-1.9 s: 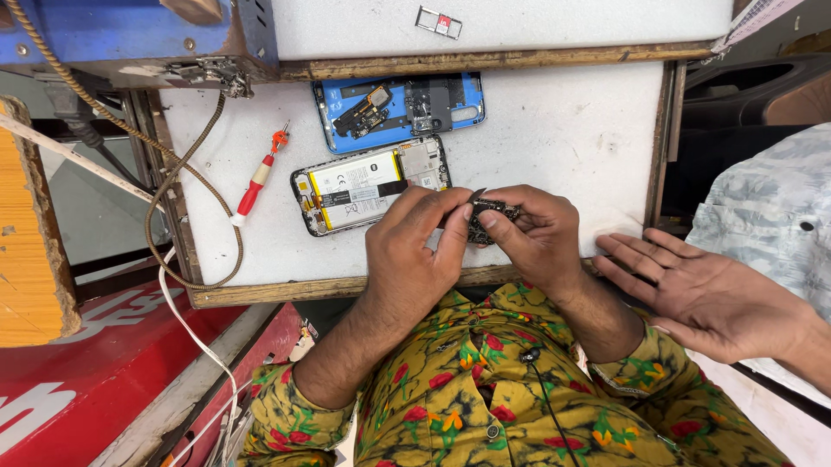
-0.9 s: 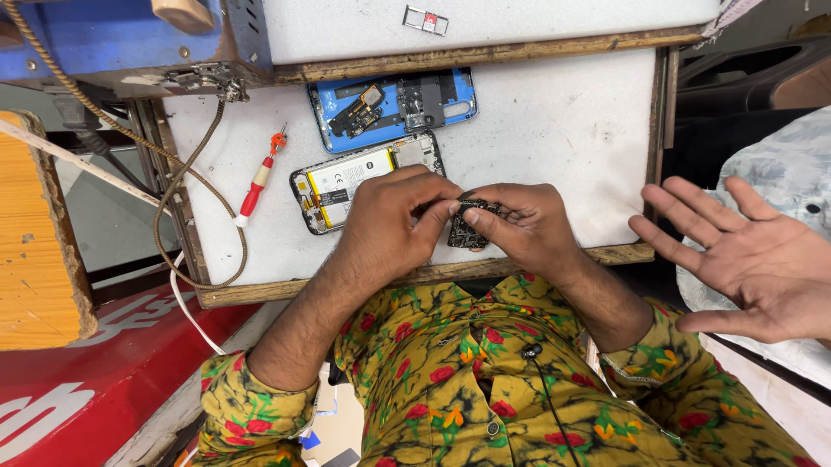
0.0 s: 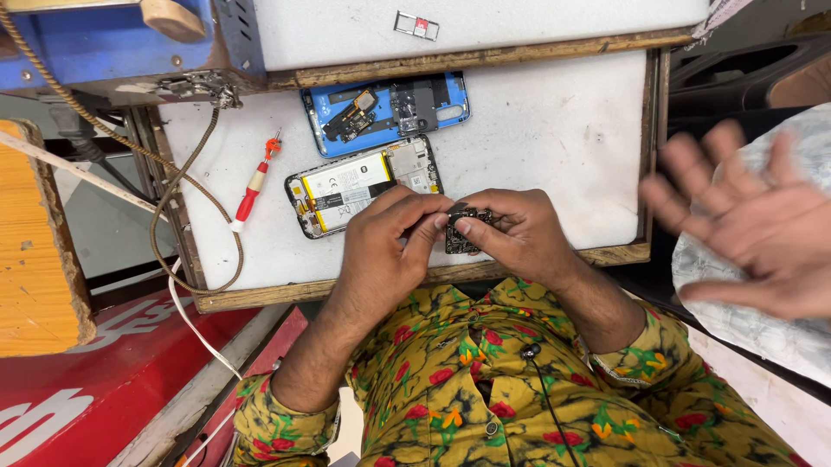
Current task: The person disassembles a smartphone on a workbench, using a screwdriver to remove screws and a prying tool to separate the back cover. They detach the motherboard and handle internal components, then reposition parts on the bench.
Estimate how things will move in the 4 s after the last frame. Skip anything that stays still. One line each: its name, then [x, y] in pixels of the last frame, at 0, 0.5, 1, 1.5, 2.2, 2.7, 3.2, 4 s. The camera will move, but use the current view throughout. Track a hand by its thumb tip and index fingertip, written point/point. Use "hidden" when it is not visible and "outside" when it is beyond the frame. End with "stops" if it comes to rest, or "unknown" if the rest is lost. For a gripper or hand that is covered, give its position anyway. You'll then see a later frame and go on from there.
black phone motherboard: [467, 230] [476, 223] [481, 210] [502, 225] [486, 220] [485, 217] [489, 219] [487, 226]
thin metal prying blade: [456, 209] hidden hidden hidden hidden [451, 187] [448, 189] hidden
left hand: [442, 216]/[448, 202] [417, 196]/[434, 175] [443, 209]/[444, 188] [469, 254]/[465, 229] [448, 229]/[445, 219] [467, 213]/[458, 190] [469, 209]/[458, 194] [397, 210]/[399, 204]
right hand: [465, 226]/[455, 213] [483, 205]/[464, 195] [498, 207]/[484, 192] [530, 227]/[545, 236] [493, 222]/[477, 198] [472, 225]/[466, 187] [474, 222]/[466, 197] [503, 226]/[484, 221]

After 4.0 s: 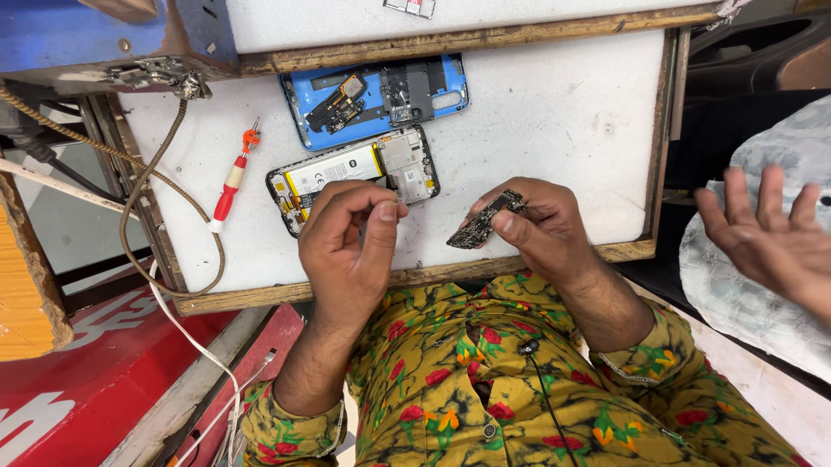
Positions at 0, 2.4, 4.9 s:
black phone motherboard: [486, 219] [472, 184] [452, 202]
right hand: [502, 220]/[482, 214] [465, 173]/[448, 168] [445, 192]/[430, 189]

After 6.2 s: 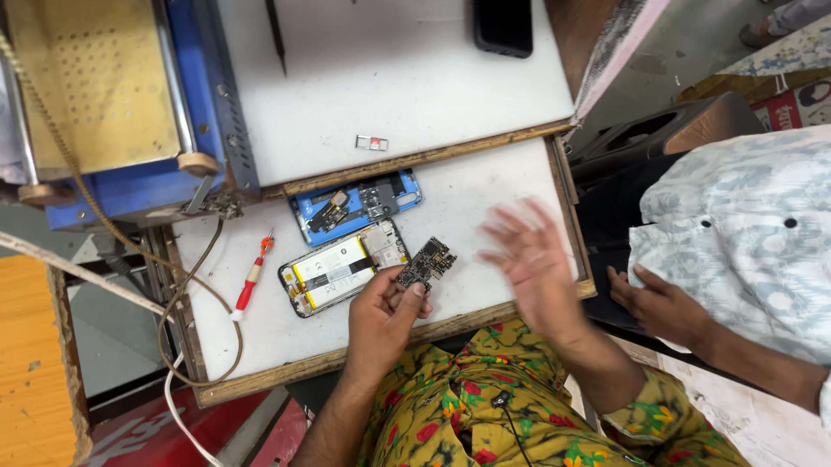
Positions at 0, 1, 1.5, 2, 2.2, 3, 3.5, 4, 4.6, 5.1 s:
black phone motherboard: [426, 265] [437, 263] [431, 261] [399, 238] [375, 218] [358, 216] [354, 221] [371, 237] stops
left hand: [419, 288]/[417, 268] [429, 287]/[433, 271] [427, 285]/[430, 265] [404, 264]/[400, 241] [380, 245]/[372, 224] [357, 243]/[344, 222] [357, 248]/[335, 215] [382, 254]/[353, 213] [393, 256]/[354, 211] [388, 251]/[357, 209]
right hand: [522, 265]/[525, 206] [554, 258]/[561, 204] [451, 274]/[449, 257] [418, 246]/[414, 232] [393, 226]/[392, 214] [384, 204]/[382, 193] [386, 217]/[374, 193] [391, 224]/[381, 203] [378, 230]/[365, 215] [379, 230]/[365, 211]

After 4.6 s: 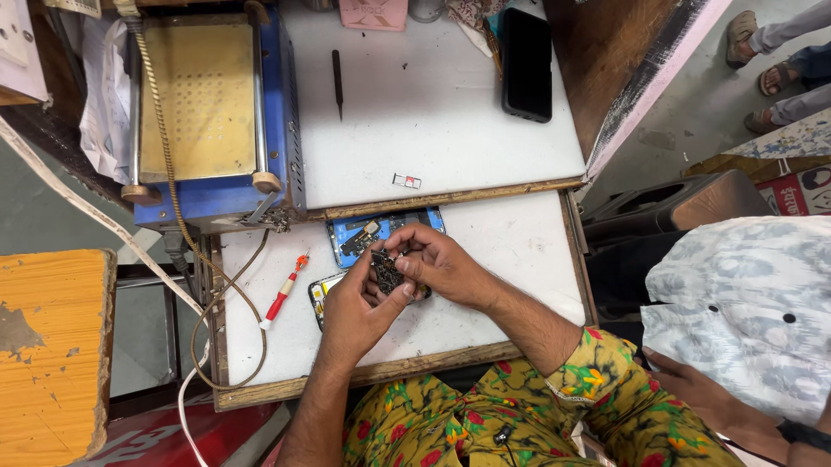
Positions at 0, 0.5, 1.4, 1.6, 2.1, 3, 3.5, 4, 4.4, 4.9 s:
black phone motherboard: [388, 270] [387, 268] [392, 270] [392, 271] [389, 273] [382, 272] [384, 264] [383, 262] [366, 259] [315, 312]
left hand: [411, 287]/[379, 243] [407, 282]/[381, 241] [390, 281]/[373, 231] [410, 293]/[376, 231] [404, 300]/[370, 230] [392, 295]/[368, 231] [401, 289]/[371, 224] [400, 288]/[370, 225] [384, 278]/[351, 225] [346, 324]/[290, 288]
right hand: [400, 261]/[389, 247] [401, 261]/[389, 243] [406, 254]/[396, 235] [406, 255]/[396, 237] [408, 259]/[398, 238] [391, 260]/[388, 236] [392, 257]/[396, 243] [390, 252]/[402, 241] [423, 230]/[419, 223] [447, 297]/[440, 283]

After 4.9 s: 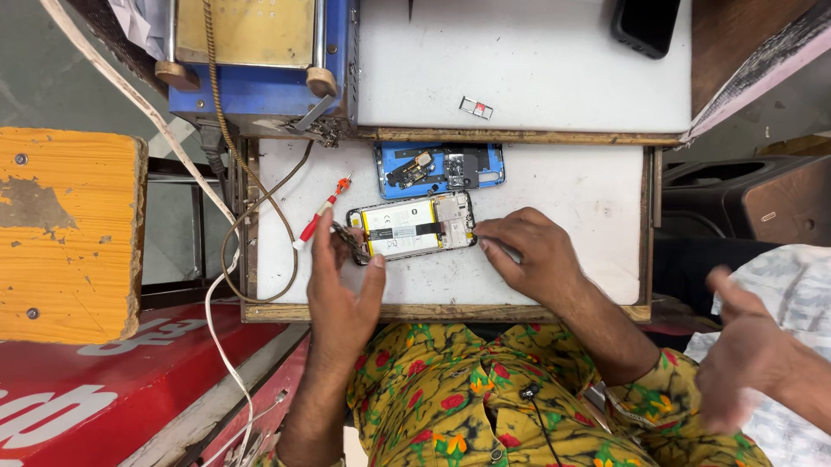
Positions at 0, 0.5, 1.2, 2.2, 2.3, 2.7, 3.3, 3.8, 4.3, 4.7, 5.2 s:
black phone motherboard: [348, 239] [390, 237] [503, 228] [509, 205] [507, 205] [502, 204] [483, 222] [486, 234] [521, 226] [522, 227] [518, 235]
thin metal prying blade: [313, 113] [313, 113] [313, 113] [313, 113] [313, 113] [313, 113] [313, 113] [313, 113] [313, 113] [313, 113] [313, 144]
left hand: [378, 256]/[325, 209] [411, 258]/[373, 199] [460, 243]/[456, 209] [432, 212]/[423, 179] [432, 247]/[425, 200] [411, 263]/[397, 203] [480, 245]/[468, 194] [476, 257]/[473, 210] [406, 227]/[403, 208] [302, 163]/[287, 145] [307, 169]/[308, 154]
right hand: [485, 245]/[481, 230] [486, 244]/[479, 235] [524, 224]/[520, 203] [539, 212]/[536, 189] [536, 213]/[535, 190] [529, 219]/[530, 195] [509, 241]/[507, 200] [505, 251]/[505, 209] [517, 243]/[521, 213] [518, 240]/[516, 221] [512, 242]/[514, 232]

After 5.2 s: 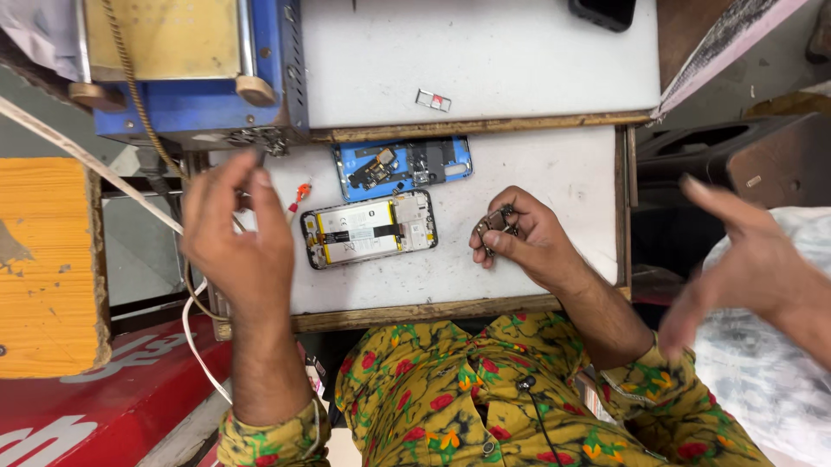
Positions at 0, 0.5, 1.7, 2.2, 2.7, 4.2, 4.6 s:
thin metal prying blade: [257, 157] [466, 217] [468, 213] [466, 215] [465, 217] [461, 229] [469, 228]
left hand: [265, 178]/[263, 163] [462, 232]/[462, 213] [464, 230]/[464, 216] [464, 231]/[461, 219] [463, 232]/[462, 225] [470, 254]/[462, 232] [465, 238]/[463, 223]
right hand: [490, 234]/[492, 222] [487, 232]/[482, 223] [486, 230]/[483, 228] stops

